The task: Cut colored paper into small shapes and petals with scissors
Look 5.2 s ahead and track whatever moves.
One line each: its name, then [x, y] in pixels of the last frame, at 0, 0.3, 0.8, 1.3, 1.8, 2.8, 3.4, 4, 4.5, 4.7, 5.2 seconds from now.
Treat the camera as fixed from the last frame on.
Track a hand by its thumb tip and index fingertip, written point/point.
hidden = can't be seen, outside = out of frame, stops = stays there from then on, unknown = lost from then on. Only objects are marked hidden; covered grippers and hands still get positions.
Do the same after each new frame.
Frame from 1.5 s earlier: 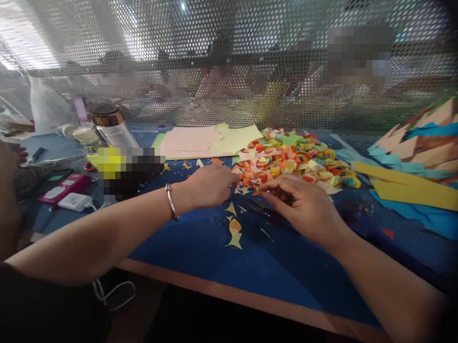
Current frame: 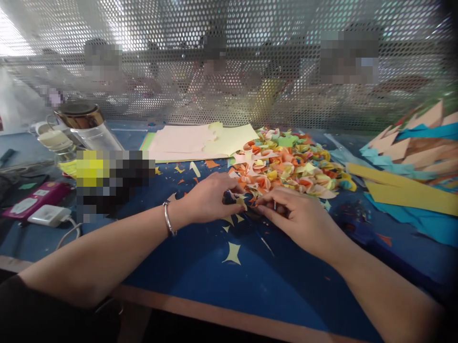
small yellow folded paper petal: [241, 200] [236, 204] [236, 193] [245, 199] [250, 204] [254, 207] [256, 207] [255, 208] [254, 211] [249, 218] [246, 224]
left hand: [243, 207]/[239, 200] [232, 206]/[235, 203] [231, 196]/[237, 194] [241, 204]/[243, 201] [246, 209]/[247, 206] [257, 224]/[252, 201] [255, 220]/[250, 208] [254, 214]/[248, 210] [260, 210]/[247, 206] [254, 216]/[246, 213] [248, 223]/[246, 215]
right hand: [259, 206]/[260, 212] [257, 211]/[256, 216] [254, 217]/[252, 223] [259, 208]/[256, 211] [257, 208]/[256, 214] [262, 208]/[257, 211] [263, 208]/[257, 210] [266, 208]/[258, 211] [263, 211]/[257, 215] [259, 217]/[253, 222] [255, 222]/[245, 218]

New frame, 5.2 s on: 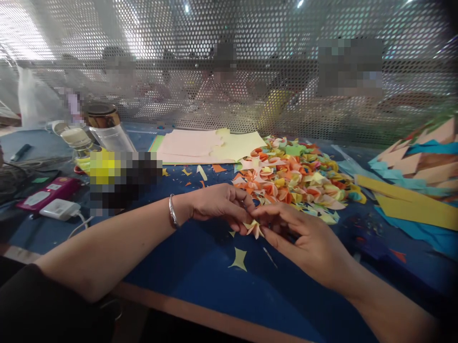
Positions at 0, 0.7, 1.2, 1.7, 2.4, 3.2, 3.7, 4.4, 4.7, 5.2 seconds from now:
small yellow folded paper petal: [254, 229] [257, 219] [265, 210] [266, 210] [270, 206] [262, 212] [267, 209] [268, 208] [265, 206] [262, 209]
left hand: [257, 227]/[254, 220] [260, 201]/[254, 194] [267, 208]/[259, 192] [266, 210]/[260, 193] [271, 209]/[262, 189] [257, 212]/[255, 208] [269, 218]/[263, 208] [271, 215]/[264, 209] [261, 206]/[257, 209] [261, 216]/[254, 214]
right hand: [263, 227]/[253, 223] [264, 222]/[259, 221] [270, 213]/[266, 210] [270, 214]/[265, 210] [274, 210]/[272, 208] [267, 215]/[265, 210] [267, 213]/[268, 209] [267, 214]/[268, 210] [267, 215]/[267, 211] [267, 216]/[265, 214]

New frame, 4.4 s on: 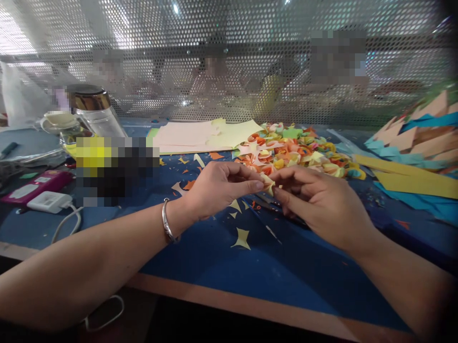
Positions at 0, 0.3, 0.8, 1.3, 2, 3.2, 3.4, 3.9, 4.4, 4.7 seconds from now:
small yellow folded paper petal: [268, 184] [265, 184] [262, 187] [262, 193] [261, 192] [259, 191] [258, 189] [258, 191] stops
left hand: [271, 189]/[263, 186] [260, 184]/[257, 188] [261, 194]/[254, 193] [262, 199]/[252, 194] [255, 197]/[254, 197] [249, 197]/[252, 198] [250, 199]/[250, 198] [249, 200]/[248, 199] [251, 201]/[251, 198] [251, 197]/[252, 196]
right hand: [266, 189]/[268, 188] [267, 192]/[267, 189] [267, 193]/[265, 192] [264, 196]/[261, 191] [265, 193]/[260, 193] [262, 194]/[261, 200] [261, 194]/[264, 202] [262, 196]/[261, 202] [261, 197]/[259, 201] [263, 194]/[264, 200]

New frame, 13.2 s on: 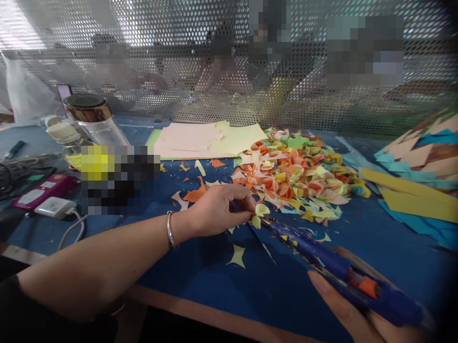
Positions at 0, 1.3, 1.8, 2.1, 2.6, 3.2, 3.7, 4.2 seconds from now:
small yellow folded paper petal: [259, 214] [256, 203] [251, 188] [255, 191] [253, 191] [255, 196] [260, 203] [261, 203]
dark blue hot glue gun: [345, 274] hidden hidden hidden [385, 255] stops
left hand: [249, 216]/[250, 217] [253, 213]/[248, 209] [250, 190]/[242, 185] [251, 191]/[246, 188] [250, 191]/[245, 190] [250, 198]/[246, 197] [250, 206]/[253, 207] [252, 207]/[253, 208]

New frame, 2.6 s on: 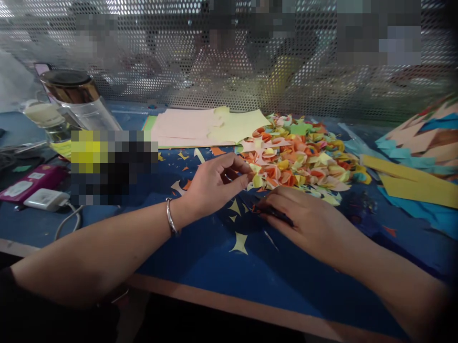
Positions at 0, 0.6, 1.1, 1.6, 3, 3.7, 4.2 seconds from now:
small yellow folded paper petal: [255, 178] [258, 184] [263, 190] [263, 191] [264, 192] [266, 193] [263, 183]
left hand: [252, 178]/[247, 178] [252, 186]/[248, 185] [252, 194]/[255, 195] [254, 195]/[255, 196] [263, 196]/[255, 194] [263, 197]/[255, 196] [259, 184]/[253, 187]
right hand: [267, 211]/[262, 210] [276, 205]/[273, 209] [284, 197]/[278, 198] [282, 198]/[278, 201] [286, 198]/[282, 192] [285, 198]/[281, 197] [278, 197]/[279, 199]

